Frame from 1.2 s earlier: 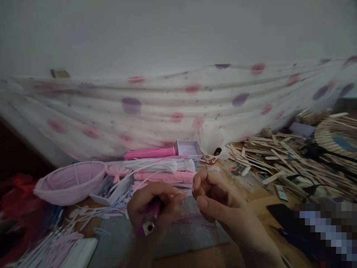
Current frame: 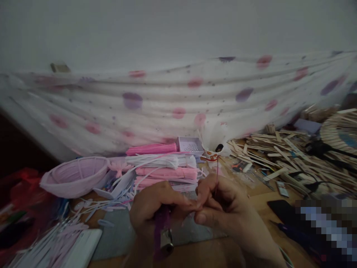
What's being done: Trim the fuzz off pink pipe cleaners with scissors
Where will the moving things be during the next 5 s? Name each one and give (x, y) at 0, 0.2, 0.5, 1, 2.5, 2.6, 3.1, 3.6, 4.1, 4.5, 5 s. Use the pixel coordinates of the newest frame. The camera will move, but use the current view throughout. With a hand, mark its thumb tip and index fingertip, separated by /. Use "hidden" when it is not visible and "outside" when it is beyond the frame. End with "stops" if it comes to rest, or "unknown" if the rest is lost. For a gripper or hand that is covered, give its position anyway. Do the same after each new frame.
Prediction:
purple lighter: (163, 232) (163, 230) (161, 214) (147, 198) (148, 178) (157, 179) (167, 177) (173, 179) (174, 181) (165, 179) (168, 180)
thin trimmed pink pipe cleaner: (215, 192) (217, 187) (193, 195) (184, 185) (187, 164) (183, 162) (172, 154) (171, 165) stops
left hand: (194, 201)/(194, 205) (195, 202)/(193, 204) (189, 189)/(185, 189) (178, 179)/(176, 183) (141, 160)/(155, 183) (154, 160)/(161, 185) (168, 161)/(169, 181) (175, 165)/(176, 186) (174, 166)/(176, 187) (165, 163)/(167, 184) (169, 165)/(171, 186)
right hand: (193, 216)/(198, 205) (193, 215)/(202, 205) (192, 205)/(199, 202) (183, 191)/(178, 205) (215, 167)/(214, 166) (212, 167)/(211, 166) (203, 166)/(197, 161) (196, 169)/(194, 171) stops

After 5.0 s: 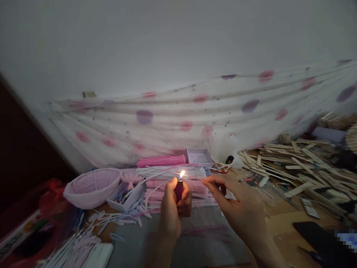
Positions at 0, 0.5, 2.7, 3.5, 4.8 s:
purple lighter: (179, 193) (182, 193) hidden (144, 187) (147, 185)
thin trimmed pink pipe cleaner: (180, 177) (183, 179) (194, 177) (179, 183) (183, 186)
right hand: (207, 183)/(205, 184) (209, 182)/(207, 183) (219, 185)/(217, 184) (205, 192)/(204, 191) (208, 188)/(209, 188)

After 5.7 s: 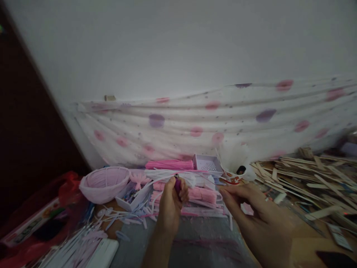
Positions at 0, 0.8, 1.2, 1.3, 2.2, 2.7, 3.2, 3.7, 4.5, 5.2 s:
purple lighter: (178, 187) (182, 188) (189, 194) (192, 196) (182, 191) (174, 192) (167, 189) (145, 179) (195, 214) (168, 188)
thin trimmed pink pipe cleaner: (192, 182) (190, 175) (189, 173) (189, 174) (187, 172) (194, 174) (182, 174) (186, 176) (216, 198) (216, 171)
left hand: (179, 175)/(181, 190) (182, 176)/(184, 191) (189, 180)/(193, 197) (191, 182)/(196, 199) (180, 176)/(185, 194) (191, 180)/(189, 180) (183, 176)/(185, 179) (161, 173)/(161, 179) (217, 227)/(206, 225) (167, 173)/(175, 197)
right hand: (224, 193)/(222, 192) (220, 193)/(219, 194) (219, 194)/(216, 196) (219, 195)/(216, 196) (219, 195)/(216, 195) (223, 187)/(221, 189) (203, 189)/(208, 205) (215, 189)/(223, 213) (224, 191)/(219, 189) (260, 173)/(260, 173)

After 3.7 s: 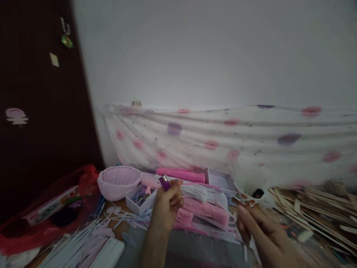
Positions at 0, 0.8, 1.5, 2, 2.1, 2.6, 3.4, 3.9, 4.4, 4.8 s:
purple lighter: (166, 185) (213, 231) (189, 198) (211, 209) (211, 211) (202, 204) (215, 215) (169, 189) (213, 209) (211, 210)
thin trimmed pink pipe cleaner: (206, 188) (237, 218) (237, 189) (222, 189) (222, 188) (219, 188) (220, 191) (221, 188) (231, 198) (220, 189)
left hand: (183, 181)/(180, 187) (238, 250)/(225, 246) (190, 182)/(194, 208) (213, 195)/(215, 215) (213, 196)/(215, 216) (204, 190)/(205, 210) (214, 198)/(219, 221) (184, 183)/(182, 189) (211, 199)/(219, 223) (213, 197)/(215, 218)
right hand: (238, 208)/(244, 237) (248, 212)/(241, 209) (291, 200)/(289, 201) (273, 207)/(276, 210) (270, 207)/(271, 210) (274, 209)/(277, 210) (274, 209)/(276, 211) (286, 210)/(286, 211) (295, 217)/(293, 221) (271, 210)/(267, 214)

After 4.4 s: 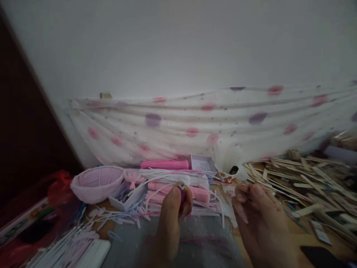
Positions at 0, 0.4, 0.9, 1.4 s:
thin trimmed pink pipe cleaner: (201, 179) (191, 173) stops
left hand: (178, 185)/(189, 205) (182, 182)/(185, 201) (177, 181)/(182, 200) (187, 184)/(190, 206)
right hand: (250, 187)/(250, 190) (232, 184)/(231, 188) stops

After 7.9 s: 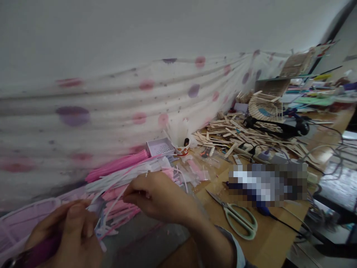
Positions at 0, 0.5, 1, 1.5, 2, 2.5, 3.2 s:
purple lighter: hidden hidden (47, 235) (79, 225) (88, 222) (47, 267) outside
thin trimmed pink pipe cleaner: (106, 201) (111, 189) (107, 194) (117, 198) (117, 191) (102, 227) outside
right hand: (125, 199)/(121, 202) (112, 194)/(119, 195) (114, 201)/(115, 189) (122, 196)/(121, 201) (129, 190)/(129, 193) (129, 213)/(130, 217) (192, 238)/(195, 240)

